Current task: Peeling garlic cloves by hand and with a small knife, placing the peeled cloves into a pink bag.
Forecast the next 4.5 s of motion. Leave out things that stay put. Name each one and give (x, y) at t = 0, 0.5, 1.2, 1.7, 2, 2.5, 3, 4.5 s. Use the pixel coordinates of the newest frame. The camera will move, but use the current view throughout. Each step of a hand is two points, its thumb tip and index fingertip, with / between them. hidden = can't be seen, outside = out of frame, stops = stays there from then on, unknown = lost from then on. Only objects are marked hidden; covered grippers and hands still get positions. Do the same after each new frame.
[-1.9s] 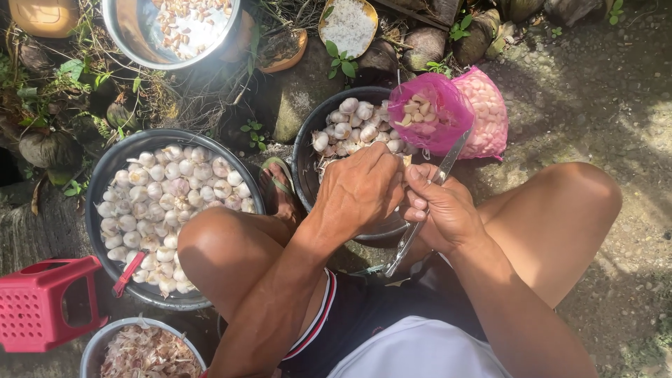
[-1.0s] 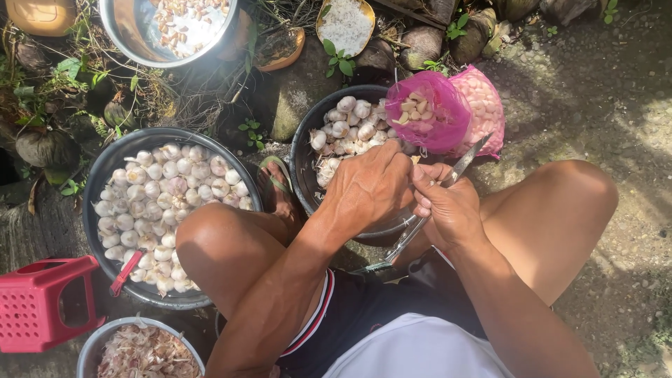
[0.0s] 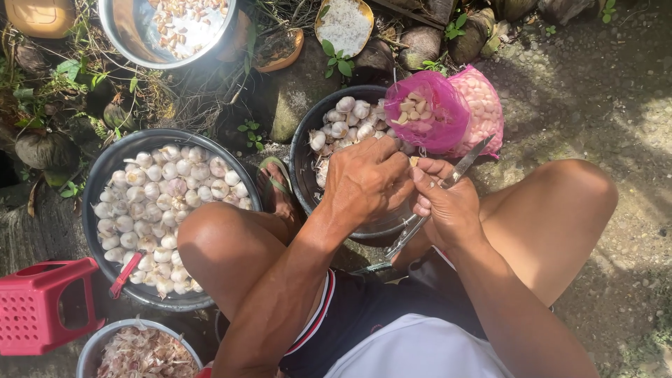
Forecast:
small steel knife: (438, 196) (446, 197) (442, 198) (440, 201) (437, 200) (440, 202) (437, 206) (428, 207)
garlic clove: (414, 162) (421, 166) (415, 172) (414, 172) (402, 179) (403, 184) (407, 188) (401, 188)
left hand: (413, 169)/(394, 175) (409, 173)/(406, 176) (406, 174)/(397, 172) (405, 180)/(405, 181) (395, 168)/(391, 164) (396, 186)/(397, 177) (396, 191)/(397, 194) (357, 172)/(360, 174)
right hand: (414, 168)/(416, 167) (427, 169)/(427, 161) (415, 176)/(414, 168) (418, 178)/(415, 173) (404, 183)/(402, 173) (406, 189)/(405, 182) (415, 188)/(408, 180) (401, 195)/(405, 184)

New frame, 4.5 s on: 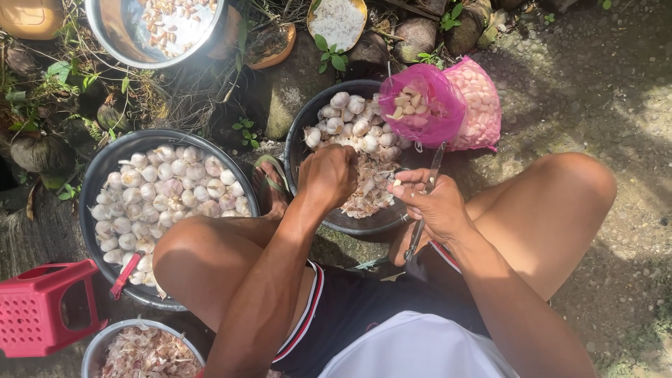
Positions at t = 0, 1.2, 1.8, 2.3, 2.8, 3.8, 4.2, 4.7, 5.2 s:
small steel knife: (424, 202) (431, 183) (430, 182) (438, 191) (436, 188) (435, 193) (438, 194) (438, 192) (433, 196)
garlic clove: hidden (400, 159) (409, 163) (421, 165) (412, 159) (412, 165) (411, 171) (414, 163) (407, 169)
left hand: (352, 168)/(355, 170) (401, 170)/(404, 148) (407, 158)/(406, 158) (393, 154)/(397, 147) (403, 161)/(397, 170) (406, 176)/(394, 178) (387, 156)/(386, 158) (401, 169)/(401, 171) (398, 161)/(395, 156)
right hand: (396, 191)/(401, 179) (405, 160)/(408, 155) (400, 165)/(407, 163) (428, 155)/(420, 153) (416, 154)/(419, 157) (415, 165)/(419, 168) (413, 168)/(414, 167) (420, 161)/(420, 160) (410, 169)/(411, 167)

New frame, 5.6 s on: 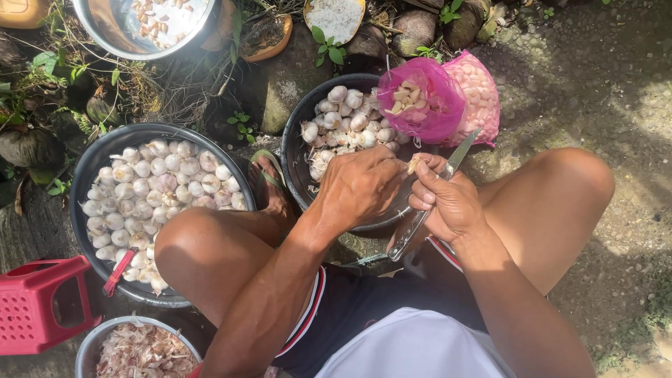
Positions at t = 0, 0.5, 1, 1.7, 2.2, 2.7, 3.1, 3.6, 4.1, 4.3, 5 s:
small steel knife: (434, 194) (431, 198) (432, 196) (433, 194) (433, 197) (440, 192) (437, 194) (440, 193) (437, 189) (436, 191) (435, 137)
garlic clove: (414, 165) (407, 176) (399, 177) (401, 167) (403, 171) (406, 173) (406, 172) (410, 172) (405, 170) (407, 167) (409, 117)
left hand: (400, 170)/(400, 173) (400, 167)/(402, 152) (395, 169)/(394, 170) (395, 166)/(393, 174) (384, 166)/(387, 153) (389, 179)/(390, 186) (394, 173)/(393, 178) (376, 170)/(374, 168) (398, 167)/(394, 173) (396, 168)/(397, 179) (350, 176)/(352, 179)
right hand: (421, 164)/(419, 159) (415, 169)/(411, 166) (403, 181)/(399, 161) (405, 177)/(409, 170) (409, 176)/(407, 169) (408, 180)/(409, 164) (407, 182)/(403, 154) (407, 184)/(407, 162) (404, 181)/(412, 170) (403, 178)/(411, 164) (412, 122)/(420, 113)

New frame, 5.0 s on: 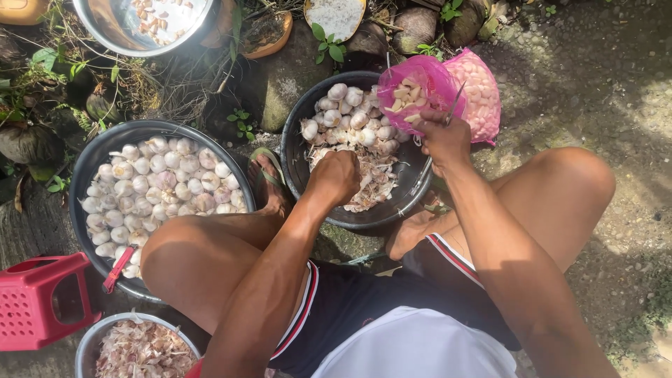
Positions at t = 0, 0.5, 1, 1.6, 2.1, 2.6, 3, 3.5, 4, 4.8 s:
small steel knife: (439, 139) (418, 188) (410, 197) (422, 193) (422, 190) (423, 195) (424, 195) (427, 192) (430, 193) (435, 192)
garlic clove: hidden (384, 160) (389, 153) (378, 160) (400, 166) (404, 165) (406, 160) stops
left hand: (354, 176)/(355, 180) (373, 158)/(381, 146) (390, 150)/(396, 143) (375, 143)/(384, 142) (389, 170)/(393, 149) (375, 151)/(387, 158) (397, 165)/(397, 164) (397, 161)/(391, 164) (399, 170)/(397, 170) (395, 163)/(392, 170)
right hand: (416, 124)/(424, 115) (394, 169)/(395, 164) (390, 168)/(396, 168) (399, 177)/(402, 169) (398, 165)/(398, 152) (411, 163)/(406, 152) (414, 164)/(411, 157) (405, 167)/(403, 156) (417, 165)/(409, 154) (414, 169)/(413, 155)

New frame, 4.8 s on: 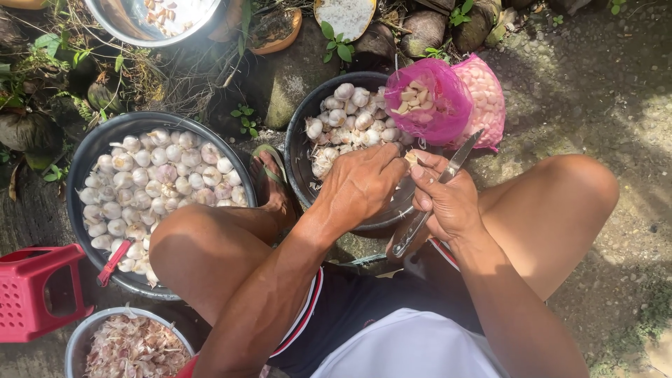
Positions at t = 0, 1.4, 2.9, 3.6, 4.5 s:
small steel knife: (437, 193) (435, 193) (436, 157) (432, 187) (425, 198)
garlic clove: (411, 159) (408, 166) (416, 127) hidden hidden
left hand: (400, 164)/(396, 171) (405, 162)/(400, 164) (354, 167)/(353, 161) (394, 177)/(393, 160) (397, 173)/(401, 165)
right hand: (416, 170)/(416, 154) (410, 174)/(411, 162) (417, 126)/(422, 120) (408, 174)/(409, 165) (407, 167)/(401, 157)

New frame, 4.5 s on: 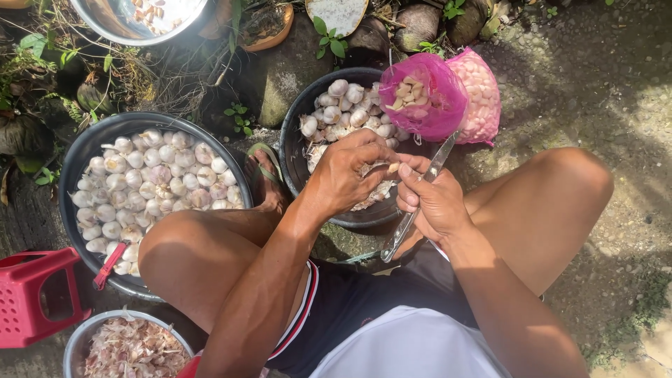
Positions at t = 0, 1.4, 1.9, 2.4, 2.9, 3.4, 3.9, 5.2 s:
small steel knife: (420, 196) (432, 195) (429, 194) (430, 192) (435, 191) (432, 192) (431, 197) (396, 215)
garlic clove: (394, 167) (410, 166) (407, 166) (403, 160) (405, 165) (401, 170) (393, 171) hidden
left hand: (391, 171)/(395, 164) (404, 174)/(401, 168) (399, 166)/(388, 172) (396, 169)/(393, 166) (375, 145)/(373, 148) (399, 162)/(399, 156) (389, 159)/(391, 162) (356, 162)/(350, 162)
right hand: (402, 166)/(397, 155) (419, 165)/(414, 149) (410, 168)/(407, 153) (412, 168)/(407, 152) (409, 172)/(409, 153) (401, 180)/(406, 162) (400, 180)/(405, 161) (395, 188)/(392, 193)

